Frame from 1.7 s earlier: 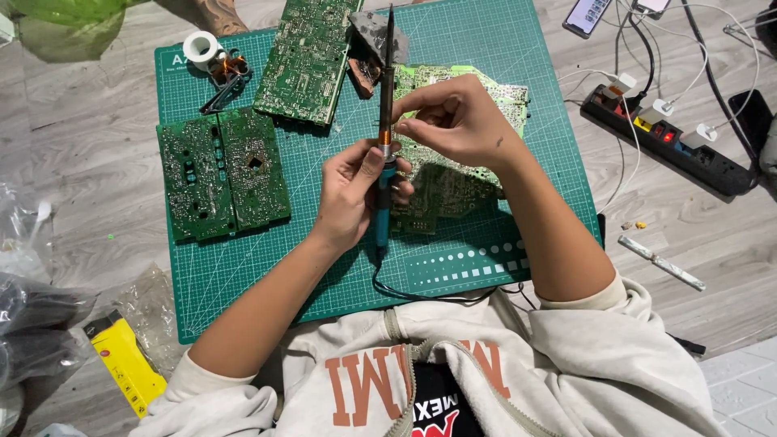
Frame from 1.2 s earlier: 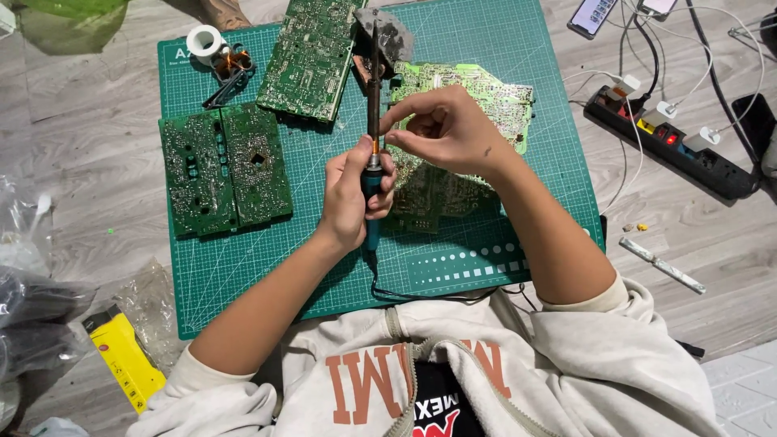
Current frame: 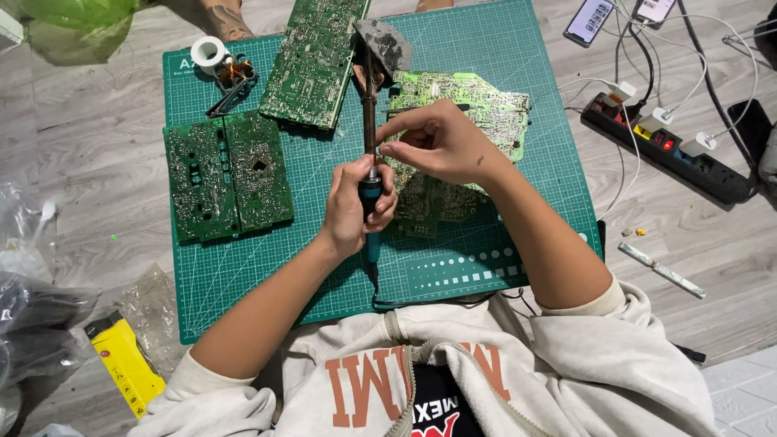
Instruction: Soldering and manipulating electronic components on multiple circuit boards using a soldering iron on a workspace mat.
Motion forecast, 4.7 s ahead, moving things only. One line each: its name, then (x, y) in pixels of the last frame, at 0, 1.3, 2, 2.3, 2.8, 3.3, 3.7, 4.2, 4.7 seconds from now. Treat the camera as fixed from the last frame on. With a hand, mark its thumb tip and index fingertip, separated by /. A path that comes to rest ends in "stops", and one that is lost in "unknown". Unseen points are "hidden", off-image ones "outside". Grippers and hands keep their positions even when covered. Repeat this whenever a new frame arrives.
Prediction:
soldering iron with teal handle: (370, 168) (385, 158) (373, 162) (374, 161) (372, 165) (370, 170) stops
left hand: (366, 155)/(387, 188) (383, 155)/(398, 141) (368, 146)/(386, 172) (371, 150)/(386, 170) (374, 159)/(388, 167) (368, 157)/(389, 180) (383, 160)/(378, 194) (399, 180)/(383, 189) (343, 146)/(379, 172)
right hand: (386, 146)/(368, 139) (401, 129)/(384, 125) (387, 144)/(378, 141) (387, 145)/(376, 140) (387, 144)/(375, 142) (388, 144)/(373, 145) stops

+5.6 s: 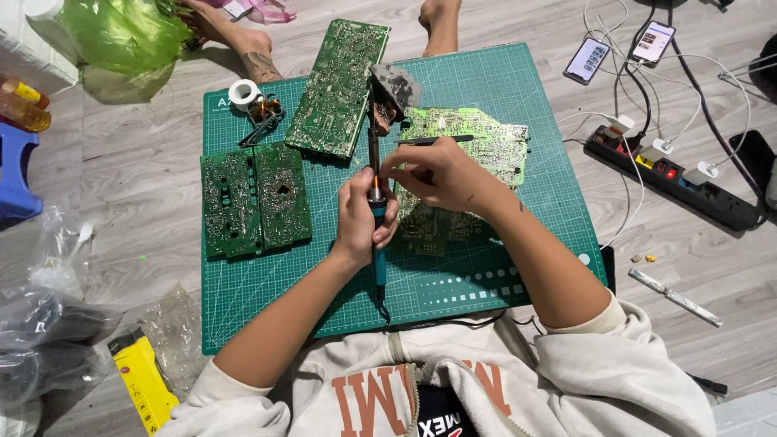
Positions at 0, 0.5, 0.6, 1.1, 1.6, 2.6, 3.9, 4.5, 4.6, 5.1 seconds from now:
left hand: (361, 164)/(385, 192) (374, 181)/(383, 184) (377, 186)/(380, 173) (377, 183)/(374, 174) (379, 178)/(387, 167) (372, 173)/(390, 171) (367, 180)/(376, 163) (384, 199)/(381, 174) (386, 195)/(380, 180) (392, 183)/(389, 188)

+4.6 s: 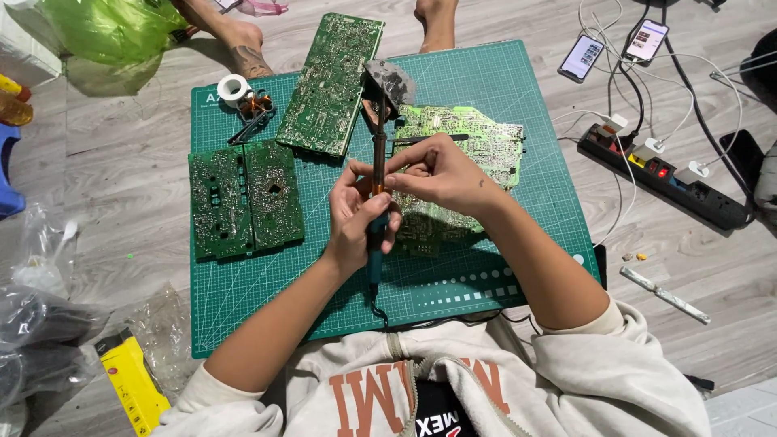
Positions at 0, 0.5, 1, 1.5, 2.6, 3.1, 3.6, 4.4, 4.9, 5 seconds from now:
left hand: (383, 196)/(377, 180) (390, 183)/(386, 188) (380, 174)/(398, 174) (375, 177)/(389, 202) (409, 210)/(406, 188) (387, 193)/(401, 194) (369, 171)/(408, 193) (370, 177)/(389, 220) (369, 175)/(395, 216) (370, 174)/(397, 212)
right hand: (392, 181)/(377, 176) (399, 172)/(383, 164) (393, 169)/(382, 162) (392, 177)/(384, 176) (394, 180)/(374, 172) (400, 171)/(385, 160) (399, 169)/(390, 164) (393, 177)/(385, 175) (391, 176)/(376, 167) (392, 174)/(376, 164)

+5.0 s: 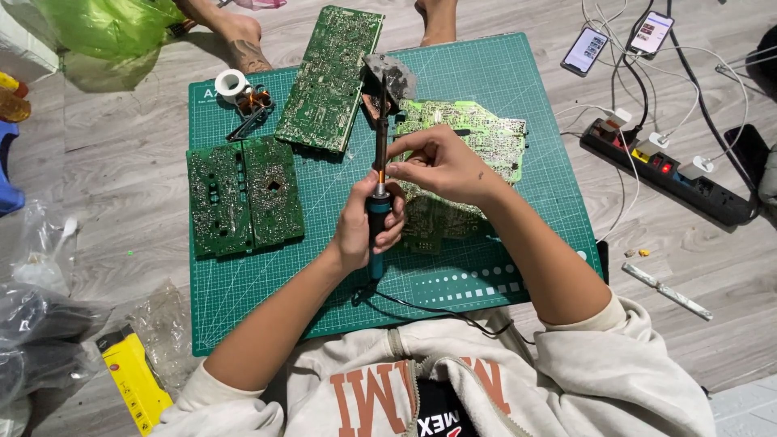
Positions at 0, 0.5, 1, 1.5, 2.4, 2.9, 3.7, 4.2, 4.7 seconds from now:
soldering iron with teal handle: (379, 188) (380, 186) (381, 183) (378, 186) (373, 183) (325, 164) (304, 159) (295, 162) (269, 152)
left hand: (368, 168)/(396, 206) (371, 169)/(394, 196) (369, 165)/(397, 192) (366, 166)/(393, 204) (372, 166)/(386, 209) (316, 149)/(346, 181) (287, 134)/(315, 162) (276, 134)/(300, 160) (240, 124)/(268, 147)
right hand: (391, 168)/(374, 158) (395, 165)/(376, 153) (396, 164)/(377, 152) (390, 167)/(376, 160) (384, 172)/(376, 164) (408, 270)/(413, 259) (434, 281)/(429, 271) (401, 306)/(407, 293) (481, 308)/(465, 306)

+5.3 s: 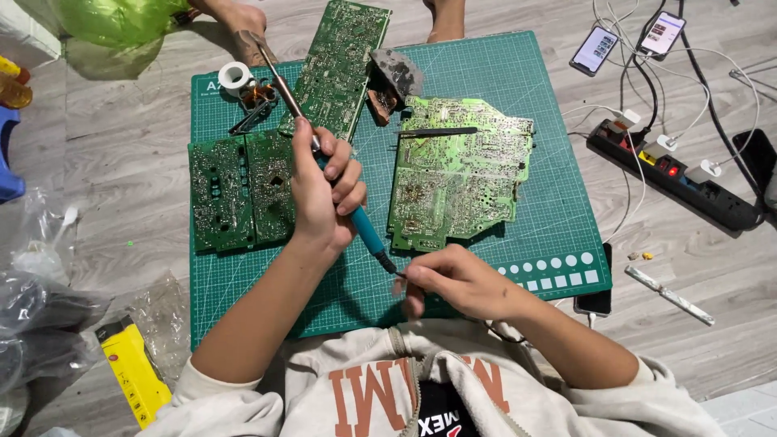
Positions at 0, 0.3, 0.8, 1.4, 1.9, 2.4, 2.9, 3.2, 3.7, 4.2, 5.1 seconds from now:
soldering iron with teal handle: (318, 148) (336, 123) (325, 26) (283, 9) (374, 117) (397, 195) (390, 214) (396, 202) (400, 185) (387, 193) (387, 197)
left hand: (293, 121)/(319, 150) (314, 95)/(343, 126) outside/(333, 24) outside (375, 90)/(385, 148) (397, 177)/(403, 227) (380, 187)/(393, 233) (414, 215)/(410, 216) (395, 175)/(412, 190) (382, 166)/(400, 205) (384, 171)/(400, 215)
right hand: (411, 271)/(395, 287) (437, 290)/(441, 320) (587, 387)/(578, 399) (719, 365)/(699, 359) (644, 275)/(658, 287) (414, 194)/(410, 171) (405, 190)/(393, 181) (412, 177)/(395, 167) (418, 163)/(411, 157) (406, 176)/(399, 168) (402, 176)/(393, 165)

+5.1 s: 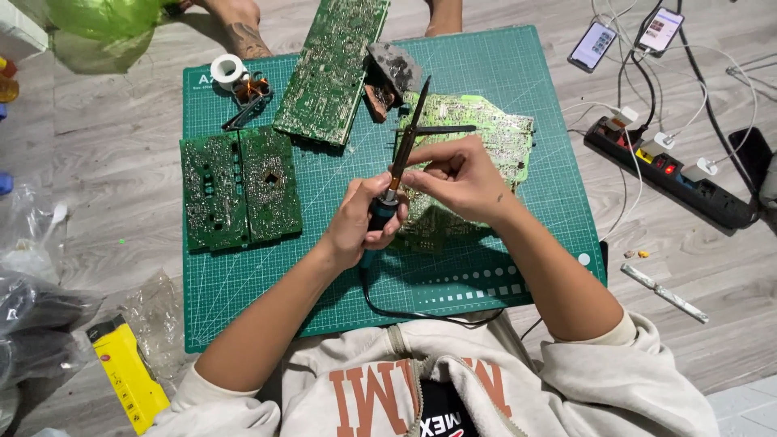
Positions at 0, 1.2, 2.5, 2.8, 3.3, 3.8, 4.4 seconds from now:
left hand: (387, 168)/(403, 213) (414, 191)/(395, 168) (407, 193)/(401, 164) (399, 188)/(402, 163) (385, 173)/(399, 180) (385, 182)/(395, 190) (404, 202)/(389, 181)
right hand: (405, 173)/(395, 162) (414, 163)/(397, 146) (415, 168)/(413, 161) (418, 164)/(415, 159) (409, 176)/(404, 171) stops

